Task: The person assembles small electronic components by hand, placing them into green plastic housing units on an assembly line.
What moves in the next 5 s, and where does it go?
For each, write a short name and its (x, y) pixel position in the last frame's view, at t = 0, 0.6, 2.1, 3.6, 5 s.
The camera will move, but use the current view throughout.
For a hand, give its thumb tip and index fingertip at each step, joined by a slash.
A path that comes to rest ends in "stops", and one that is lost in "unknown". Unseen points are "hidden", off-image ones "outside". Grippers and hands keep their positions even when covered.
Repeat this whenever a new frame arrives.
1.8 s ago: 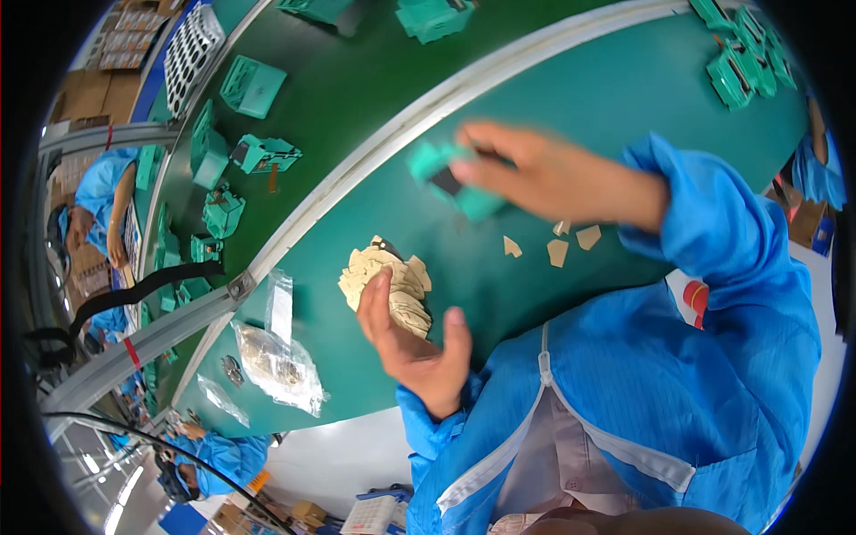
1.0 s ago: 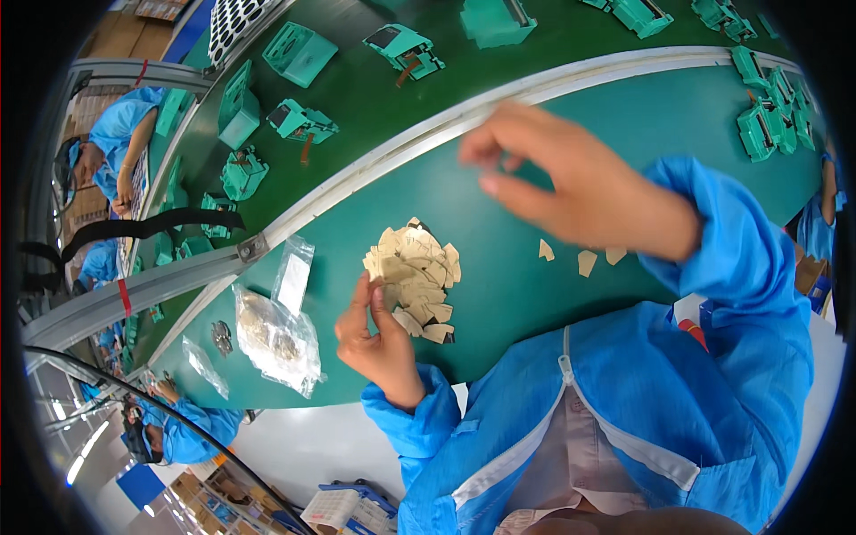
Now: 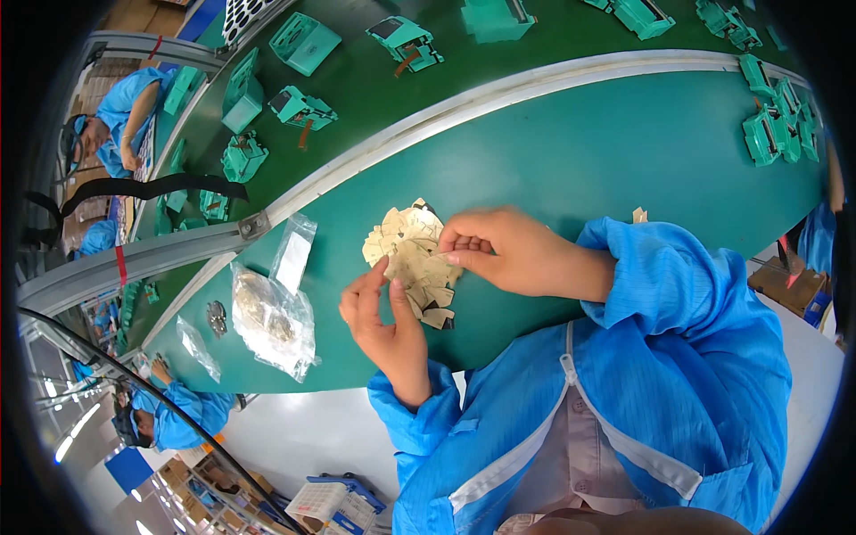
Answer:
green plastic housing: (498, 17) (498, 17) (498, 17) (498, 17) (390, 75)
black adhesive antenna film: hidden (479, 277) (517, 250) (508, 250) (356, 18)
left hand: (390, 282)/(377, 263) (500, 286)/(491, 268) (509, 260)/(502, 249) (496, 269)/(492, 261) (480, 276)/(446, 239)
right hand: (451, 265)/(446, 254) (516, 282)/(516, 273) (541, 265)/(544, 249) (554, 235)/(564, 228) (406, 89)/(371, 28)

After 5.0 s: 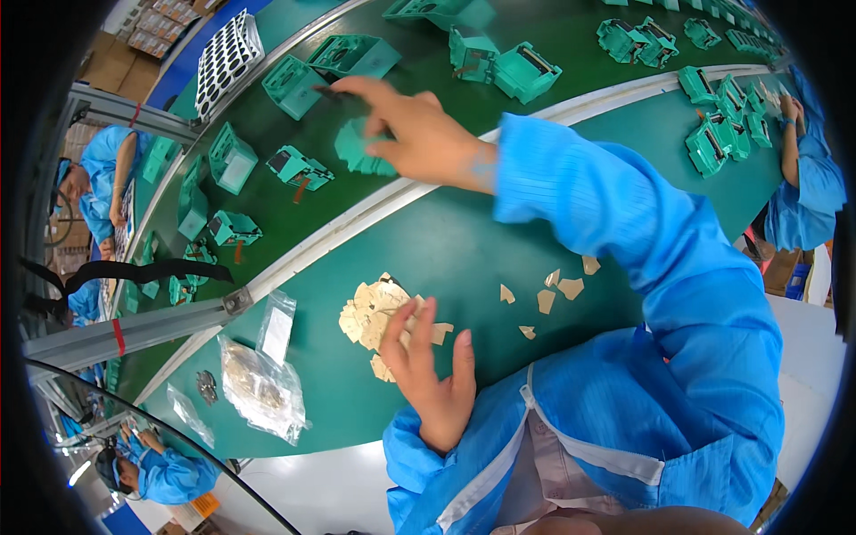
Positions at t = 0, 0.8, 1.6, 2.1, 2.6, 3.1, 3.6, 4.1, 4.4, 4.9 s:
green plastic housing: (364, 144) (512, 350) (510, 337) (515, 336) (527, 337) (537, 343) (537, 345) stops
black adhesive antenna film: (326, 91) (558, 334) (542, 316) (546, 312) (556, 325) (554, 339) (554, 339) (553, 338) (554, 338) (544, 343)
left hand: (465, 335)/(429, 305) (507, 348)/(500, 322) (517, 348)/(506, 318) (525, 347)/(513, 324) (522, 352)/(507, 329) (510, 364)/(495, 343) (509, 362)/(494, 341) (506, 366)/(490, 343) stops
right hand: (379, 159)/(341, 101) (554, 329)/(559, 323) (546, 335)/(557, 325) (547, 332)/(559, 321) (547, 335)/(552, 330) (534, 348)/(535, 347) (532, 347)/(535, 345) (534, 350)/(535, 346) (538, 350)/(536, 345) (536, 346)/(533, 329)

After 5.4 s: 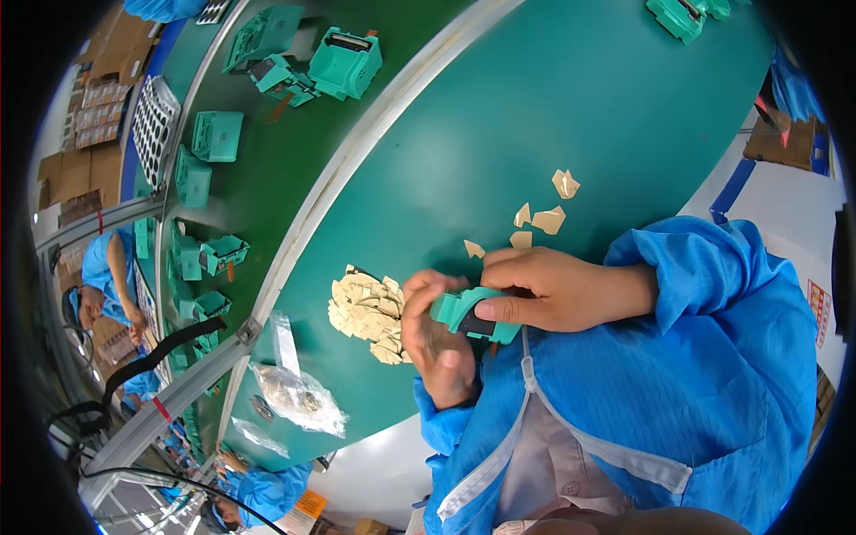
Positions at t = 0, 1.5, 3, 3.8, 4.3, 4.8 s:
green plastic housing: (476, 314) (232, 146) stops
green plastic housing: (345, 63) (448, 82) (600, 53) stops
black adhesive antenna film: (476, 321) (214, 139) stops
black adhesive antenna film: hidden (402, 323) (473, 300) (484, 278) (498, 282) (484, 266)
left hand: (476, 345)/(436, 291) (433, 317)/(422, 306) (482, 312)/(481, 296) (490, 296)/(479, 278) (499, 295)/(490, 280) (486, 280)/(470, 274)
right hand: (483, 318)/(498, 308) (451, 75)/(466, 60) (494, 294)/(480, 291) (512, 288)/(494, 268) (513, 274)/(511, 264) (513, 269)/(498, 250)

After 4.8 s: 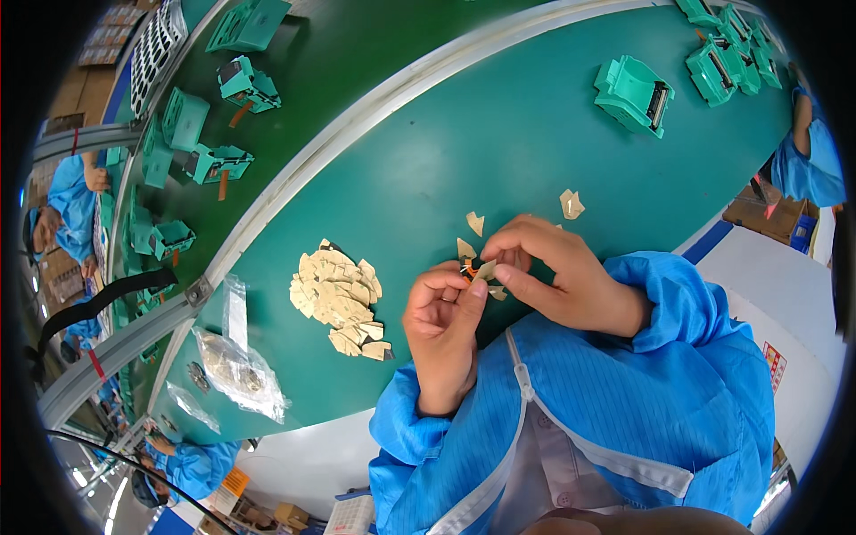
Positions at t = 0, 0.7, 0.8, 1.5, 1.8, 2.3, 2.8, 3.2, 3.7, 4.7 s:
green plastic housing: hidden hidden hidden hidden hidden hidden outside outside outside (469, 331)
black adhesive antenna film: (475, 270) (456, 267) (456, 267) (456, 274) (456, 277) (459, 300) (514, 342) hidden hidden (519, 319)
left hand: (472, 285)/(458, 276) (461, 280)/(449, 269) (462, 281)/(449, 269) (459, 288)/(443, 278) (458, 286)/(448, 279) (446, 313)/(446, 307) (490, 329)/(462, 306) (449, 294)/(427, 267) (439, 305)/(420, 275) (479, 326)/(462, 285)
right hand: (504, 279)/(493, 257) (485, 280)/(484, 264) (484, 280)/(484, 265) (481, 283)/(474, 268) (479, 283)/(474, 270) (516, 249)/(527, 238) (513, 328)/(507, 324) (535, 152)/(520, 138) outside (523, 319)/(540, 309)

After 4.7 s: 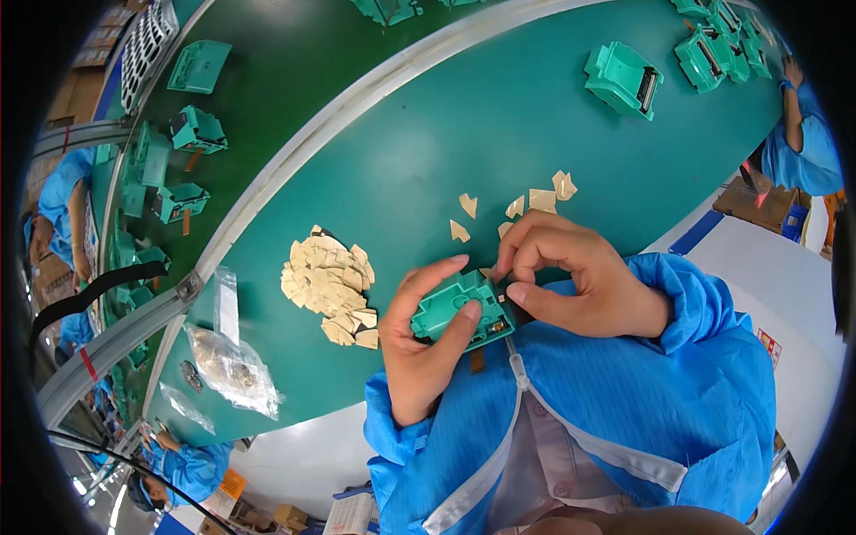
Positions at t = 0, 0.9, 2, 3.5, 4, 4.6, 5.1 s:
green plastic housing: (461, 313) (458, 303) (476, 317) (493, 311) (498, 305) (505, 302) (516, 305)
black adhesive antenna film: (511, 297) (497, 273) (529, 292) (540, 283) (541, 278) (545, 279) (518, 300)
left hand: (471, 306)/(454, 267) (485, 303)/(472, 271) (470, 325)/(455, 294) (470, 327)/(459, 296) (465, 324)/(453, 292) (469, 329)/(454, 294) (455, 334)/(446, 296)
right hand: (515, 297)/(532, 286) (511, 295)/(525, 283) (492, 314)/(497, 313) (493, 315)/(504, 312) (500, 309)/(504, 307) (500, 311)/(505, 306) (503, 299)/(490, 316)

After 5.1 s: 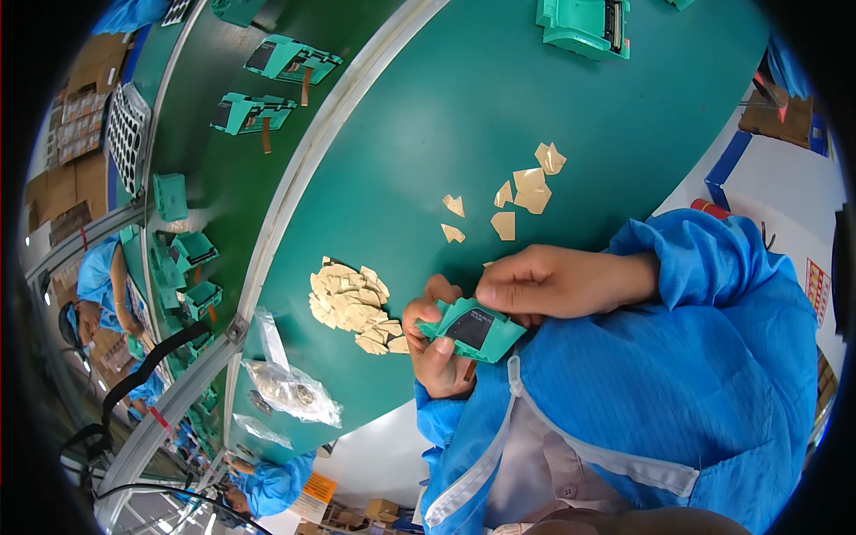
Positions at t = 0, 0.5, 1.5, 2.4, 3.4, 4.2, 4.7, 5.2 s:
green plastic housing: (472, 329) (441, 320) (277, 64) stops
black adhesive antenna film: (469, 328) (433, 332) hidden hidden (241, 66) stops
black adhesive antenna film: hidden hidden (344, 297) (445, 270) (432, 260) (430, 238) (442, 244) (480, 271)
left hand: (446, 344)/(435, 310) (483, 326)/(439, 257) (347, 296)/(337, 292) (450, 282)/(437, 267) (433, 270)/(422, 262) (434, 255)/(421, 244) (443, 257)/(426, 250) (457, 278)/(409, 266)
right hand: (484, 306)/(482, 317) (472, 305)/(477, 285) (479, 165)/(454, 151) (454, 265)/(445, 255) (472, 222)/(470, 215) (458, 243)/(448, 229) (460, 242)/(457, 231) (486, 222)/(478, 209)

